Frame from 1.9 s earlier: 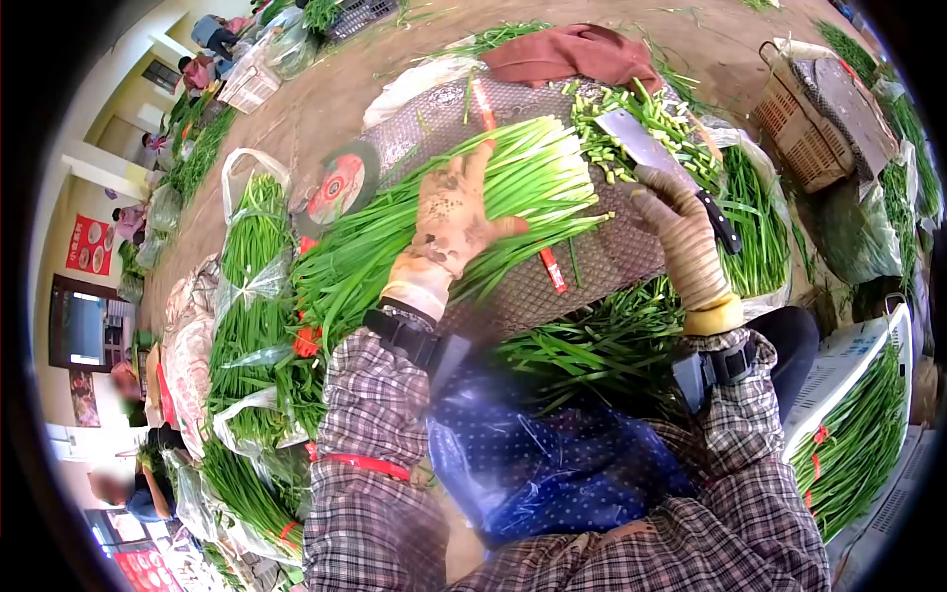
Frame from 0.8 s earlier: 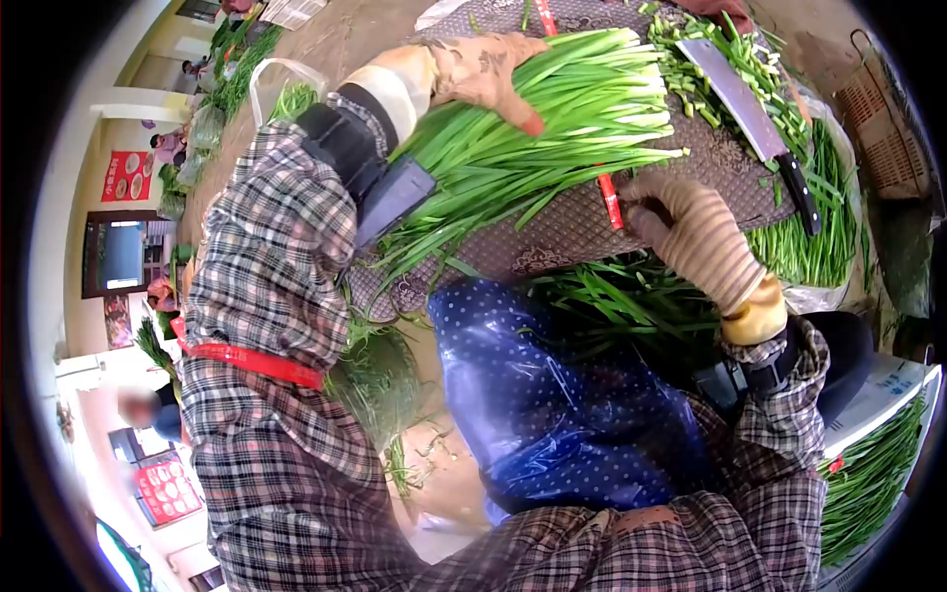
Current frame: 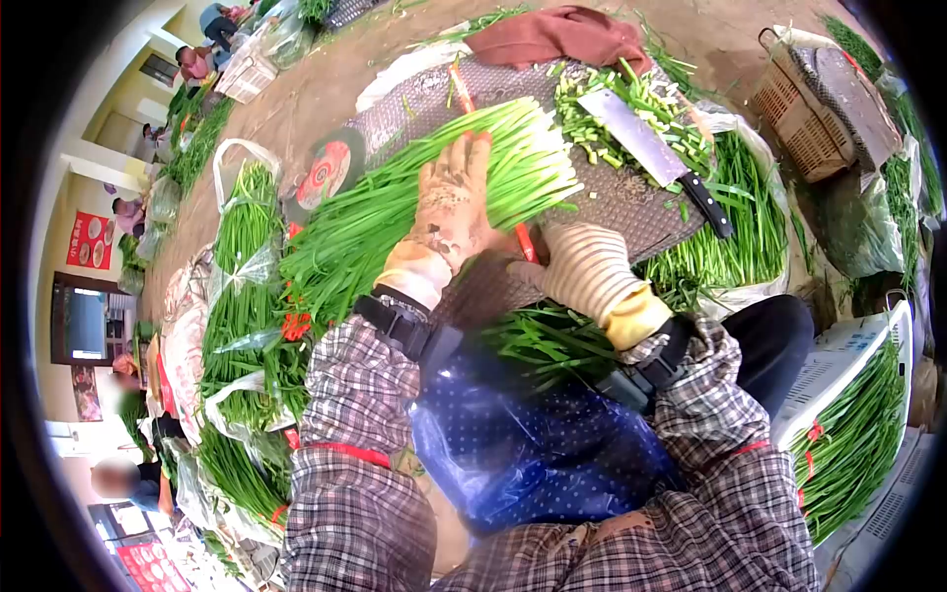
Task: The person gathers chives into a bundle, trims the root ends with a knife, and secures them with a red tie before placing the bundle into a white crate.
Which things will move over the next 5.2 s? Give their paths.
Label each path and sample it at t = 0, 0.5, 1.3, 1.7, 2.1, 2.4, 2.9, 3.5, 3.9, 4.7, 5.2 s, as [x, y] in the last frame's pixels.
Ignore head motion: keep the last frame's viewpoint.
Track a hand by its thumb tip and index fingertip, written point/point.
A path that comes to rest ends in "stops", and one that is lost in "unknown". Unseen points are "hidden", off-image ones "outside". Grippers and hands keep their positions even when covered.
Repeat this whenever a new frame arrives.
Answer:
large bundle of chives: [422, 200] [415, 202] [402, 204] [399, 200] [399, 186] [429, 188] [411, 203] [405, 265] [436, 256] [485, 264] [489, 257]
cleaver with black handle: [654, 155] [654, 155] [654, 155] [654, 155] [654, 155] [654, 155] [654, 155] [654, 155] [643, 142] [598, 208] [566, 244]
red tie strip: [522, 237] [522, 237] [522, 237] [522, 237] [497, 191] [482, 173] [484, 146] [497, 238] [488, 204] [479, 192] [480, 183]
left hand: [513, 236]/[478, 129] [509, 229]/[480, 138] [516, 214]/[483, 141] [512, 214]/[483, 137] [491, 186]/[443, 100] [490, 181]/[470, 128] [498, 203]/[469, 128] [521, 254]/[508, 198] [528, 268]/[522, 199] [527, 277]/[510, 189] [530, 273]/[517, 194]
right hand: [523, 264]/[550, 251] [516, 252]/[544, 248] [549, 175]/[550, 156] [559, 160]/[549, 128] [503, 130]/[496, 117] [487, 99]/[490, 100] [469, 106]/[482, 97] [503, 240]/[497, 214] [652, 174]/[669, 128] [638, 289]/[648, 250] [636, 294]/[633, 245]

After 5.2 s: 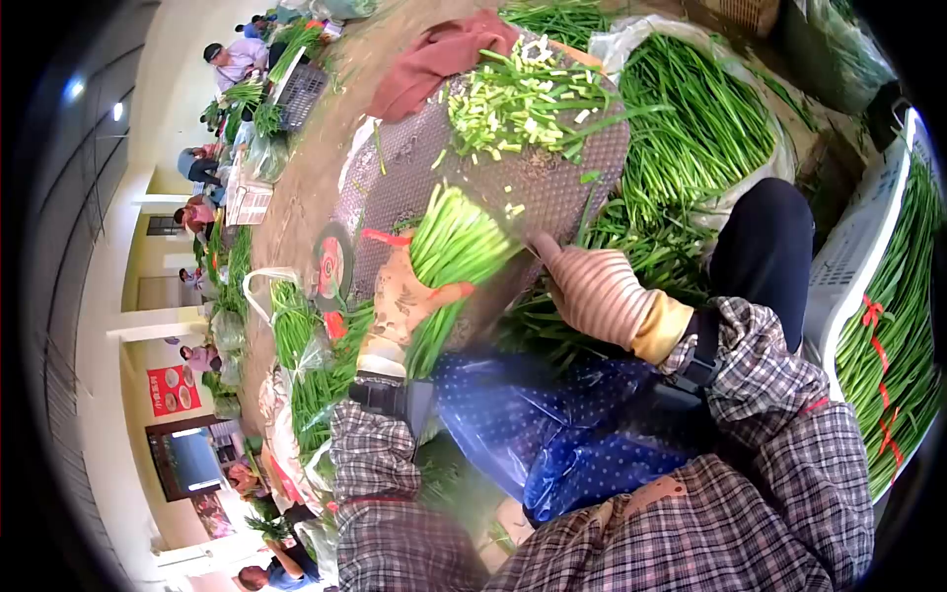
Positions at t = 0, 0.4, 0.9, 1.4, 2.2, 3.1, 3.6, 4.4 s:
large bundle of chives: [429, 289] [386, 311] [374, 327] [383, 317] [384, 326] [383, 310] [400, 280] [301, 121]
cleaver with black handle: [518, 237] [508, 120] [521, 129] stops
red tie strip: [394, 240] [399, 233] [421, 237] [429, 235] [435, 254] [440, 235] [442, 243] hidden
left hand: [465, 286]/[433, 228] [466, 280]/[423, 225] [455, 274]/[421, 232] [416, 216]/[417, 206] [409, 247]/[406, 241] [408, 227]/[411, 226] [411, 230]/[411, 220] [337, 155]/[341, 144]
right hand: [564, 262]/[535, 220] [505, 173]/[485, 144] [436, 258]/[436, 246] [423, 241]/[430, 226] [400, 222]/[410, 212] [406, 203]/[416, 193] [399, 206]/[403, 207] [372, 300]/[380, 230]

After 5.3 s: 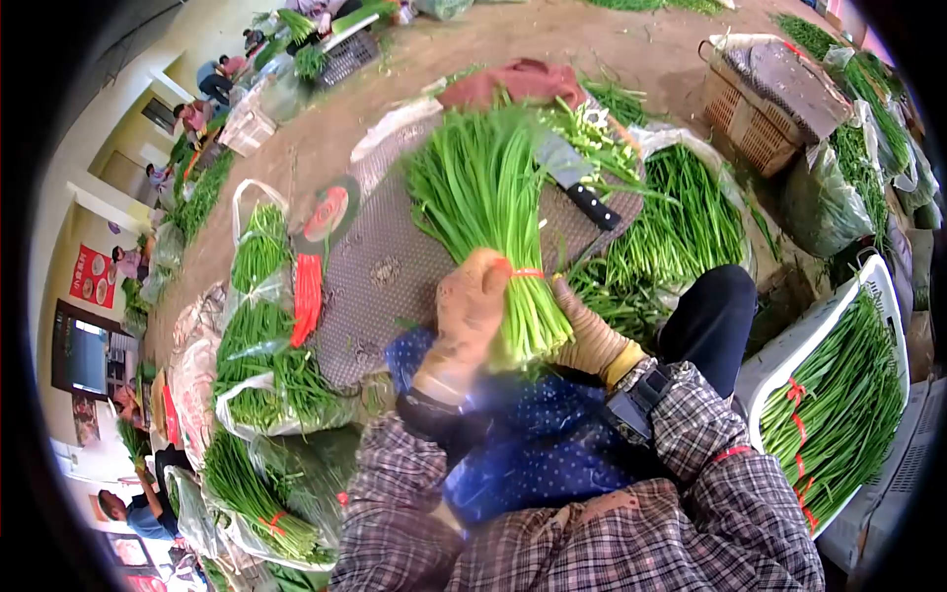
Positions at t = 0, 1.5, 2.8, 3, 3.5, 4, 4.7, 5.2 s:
large bundle of chives: [488, 222] [488, 230] [481, 229] [553, 130] [667, 260] [596, 242] [583, 244] [622, 273]
red tie strip: [524, 274] [543, 328] [381, 323] [542, 126] [663, 163] [574, 179] [555, 194] [614, 225]
left hand: [499, 260]/[496, 255] [563, 321]/[552, 304] [413, 262]/[485, 261] [413, 134]/[436, 96] [665, 245]/[660, 187] [619, 229]/[564, 163] [608, 231]/[536, 175] [591, 288]/[512, 186]
right hand: [566, 274]/[515, 292] [476, 191]/[481, 188] [537, 272]/[527, 170] [577, 127]/[573, 63] [763, 226]/[776, 173] [864, 444]/[866, 444] [720, 343]/[736, 260] [646, 220]/[631, 172]

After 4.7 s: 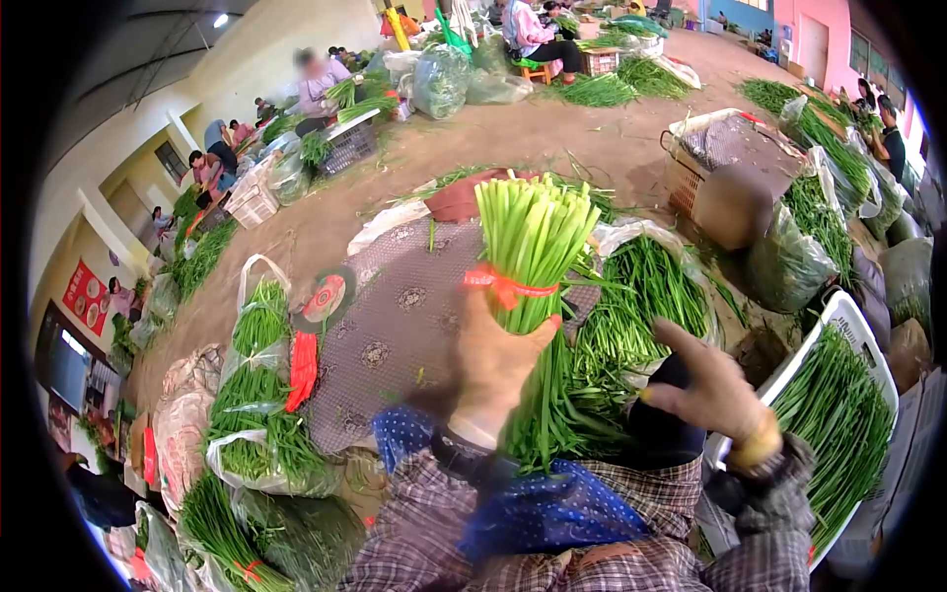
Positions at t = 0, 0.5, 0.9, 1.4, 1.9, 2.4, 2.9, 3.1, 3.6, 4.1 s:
large bundle of chives: [533, 326] [563, 344] [545, 338] [444, 219] [445, 247] [422, 298] [436, 272] [535, 298] [836, 356] [810, 372]
red tie strip: [511, 287] [551, 308] [528, 307] [342, 159] [323, 198] [289, 229] [376, 223] [479, 216] [852, 283] [835, 331]
left hand: [552, 314]/[496, 273] [537, 357]/[479, 282] [567, 327]/[548, 273] [365, 148]/[378, 150] [326, 190]/[344, 180] [279, 245]/[314, 219] [367, 239]/[384, 219] [471, 221]/[499, 219] [829, 402]/[804, 331] [785, 413]/[801, 384]
right hand: [650, 392]/[660, 324] [574, 301]/[569, 266] [560, 290]/[545, 247] [606, 405]/[607, 386] [540, 317]/[540, 281] [619, 404]/[612, 388] [438, 360]/[472, 248] [491, 379]/[528, 287] [824, 370]/[840, 346] [813, 361]/[824, 371]

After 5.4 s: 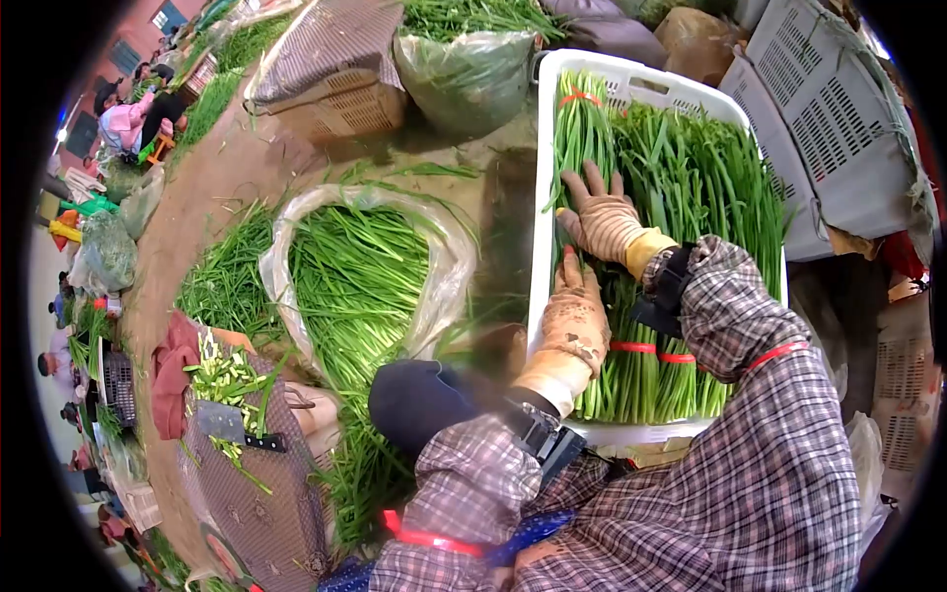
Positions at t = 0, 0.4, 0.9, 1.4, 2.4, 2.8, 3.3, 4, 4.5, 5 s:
left hand: [586, 307]/[583, 261] [574, 344]/[571, 296] [336, 421]/[319, 371] [287, 476]/[273, 431] [297, 484]/[286, 456] [345, 365]/[348, 347] [396, 318]/[392, 309] [393, 312]/[386, 299] [389, 305]/[387, 300] [358, 282]/[390, 294]
right hand: [562, 213]/[568, 172] [558, 224]/[564, 181] [555, 268]/[562, 222] [567, 295]/[558, 252] [463, 432]/[456, 414] [387, 294]/[372, 290] [458, 284]/[452, 283] [406, 304]/[414, 253] [420, 287]/[418, 251] [421, 263]/[419, 259]

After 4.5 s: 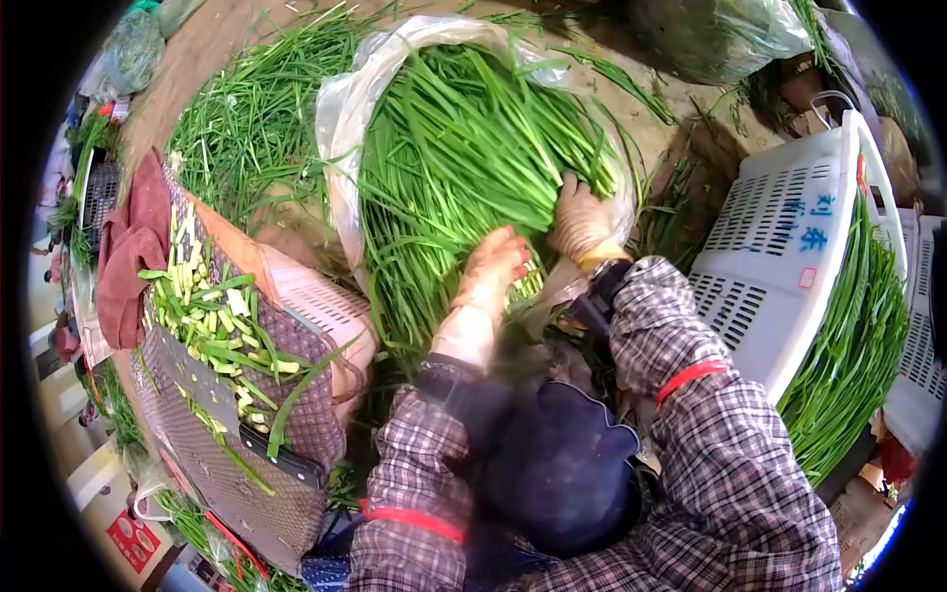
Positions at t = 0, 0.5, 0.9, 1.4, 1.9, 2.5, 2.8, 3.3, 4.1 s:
smaller bunch of chives: [503, 170] [501, 165] [468, 171] [465, 187] [470, 185] [471, 178] [459, 206] [450, 334] [255, 574]
left hand: [520, 247]/[506, 225] [492, 194]/[510, 215] [495, 217]/[506, 218] [469, 243]/[491, 242] [488, 239]/[499, 238] [513, 242]/[497, 258] [499, 269]/[503, 270] [488, 399]/[503, 319] outside/[341, 566]
right hand: [555, 226]/[574, 177] [577, 200]/[572, 190] [515, 288]/[527, 245] [536, 177]/[560, 168] [554, 214]/[571, 214] [539, 290]/[543, 279] [526, 342]/[534, 273] [482, 513]/[575, 429] outside/[345, 591]

